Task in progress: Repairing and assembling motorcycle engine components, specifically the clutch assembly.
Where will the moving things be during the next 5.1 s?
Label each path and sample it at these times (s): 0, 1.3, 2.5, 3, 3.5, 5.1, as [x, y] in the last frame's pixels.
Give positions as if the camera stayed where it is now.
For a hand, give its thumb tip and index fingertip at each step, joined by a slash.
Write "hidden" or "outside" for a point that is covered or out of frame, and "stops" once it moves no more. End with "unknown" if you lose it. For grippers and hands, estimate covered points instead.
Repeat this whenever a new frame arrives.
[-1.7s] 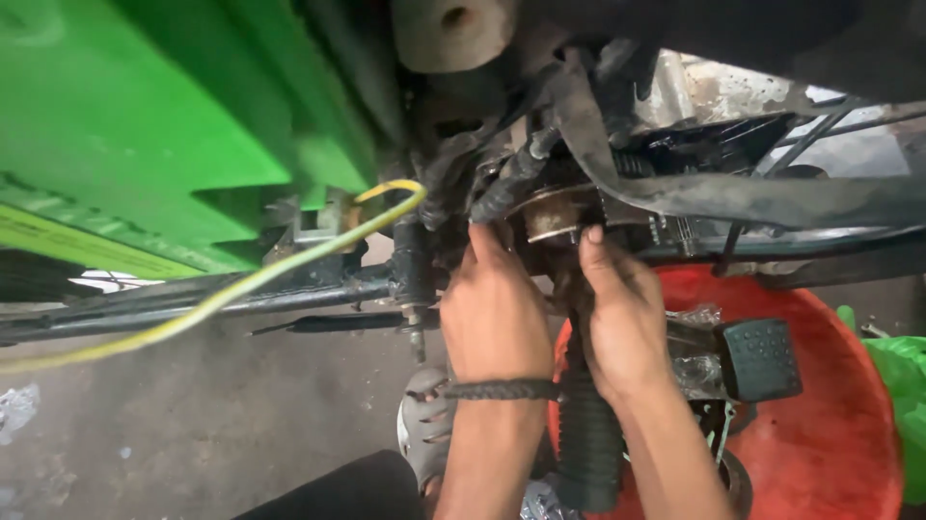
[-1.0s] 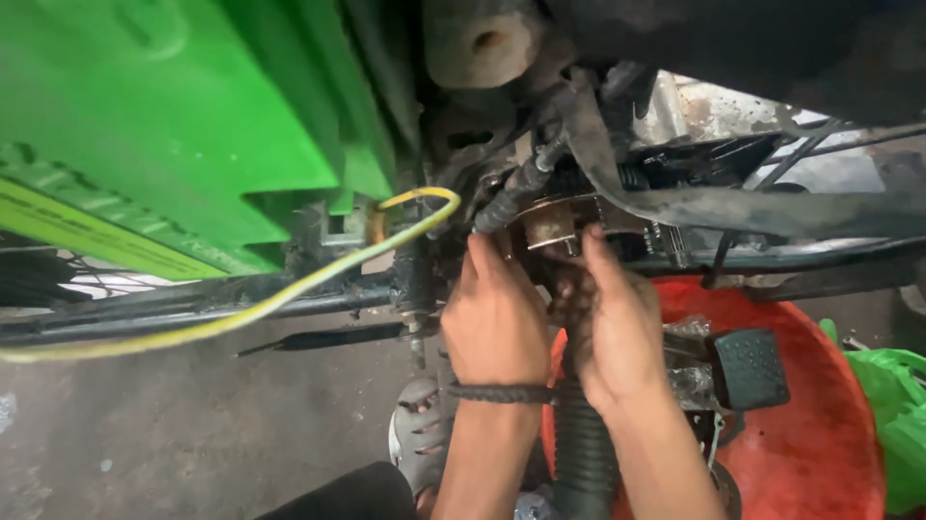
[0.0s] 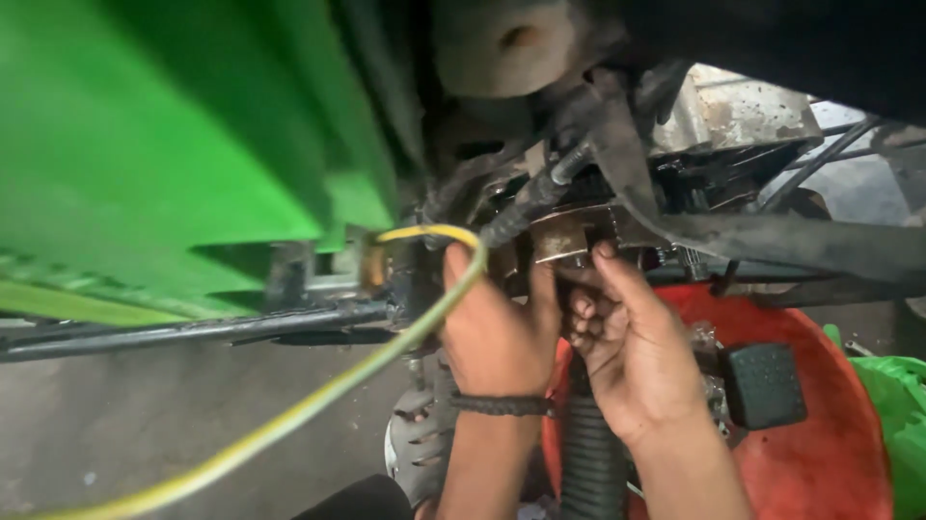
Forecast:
round metal clutch basket with gear ring: [573, 234] [557, 236] [568, 221] [575, 226] [600, 293] [653, 453]
left hand: [545, 265]/[489, 250] [527, 253]/[488, 254] [516, 262]/[496, 204] [532, 256]/[484, 206] [550, 338]/[521, 269] [629, 483]/[591, 418]
right hand: [608, 254]/[586, 272] [584, 247]/[590, 267] [634, 311]/[606, 318] [609, 254]/[594, 271] [620, 304]/[615, 313] outside/[792, 423]

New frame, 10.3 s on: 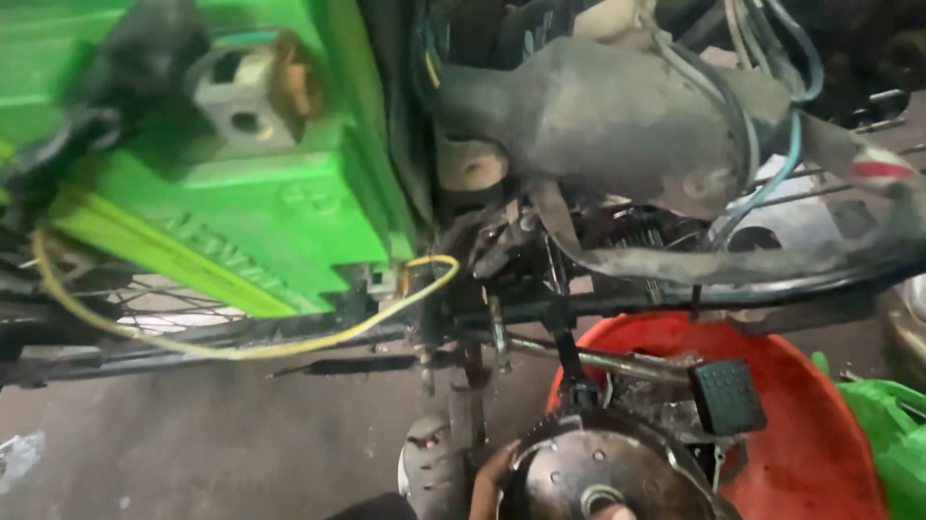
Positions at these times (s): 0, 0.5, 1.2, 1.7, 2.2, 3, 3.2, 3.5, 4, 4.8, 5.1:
round metal clutch basket with gear ring: hidden [641, 514] [582, 372] [546, 352] [542, 345] [509, 353] [564, 309] [520, 283] [500, 291] hidden hidden

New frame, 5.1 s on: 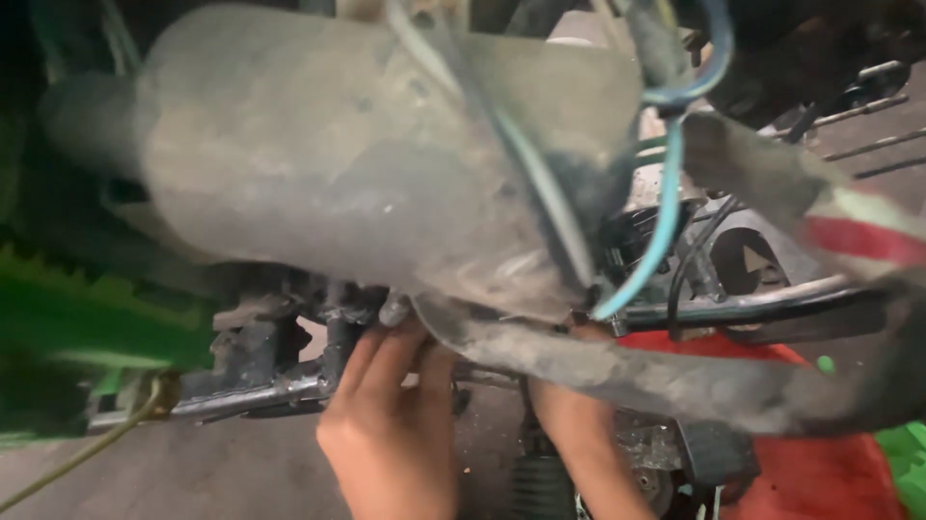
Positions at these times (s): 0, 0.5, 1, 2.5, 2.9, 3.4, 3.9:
round metal clutch basket with gear ring: hidden [500, 312] [505, 313] hidden hidden [475, 369] [463, 369]
left hand: [438, 340]/[424, 317] [430, 344]/[414, 312] [424, 335]/[412, 311] [447, 377]/[392, 344] [442, 390]/[409, 359] [435, 384]/[384, 368] [440, 389]/[381, 372]
right hand: [539, 345]/[543, 339] [540, 349]/[539, 337] [543, 349]/[542, 336] outside [551, 435]/[561, 414] [483, 425]/[504, 403] [484, 408]/[496, 373]

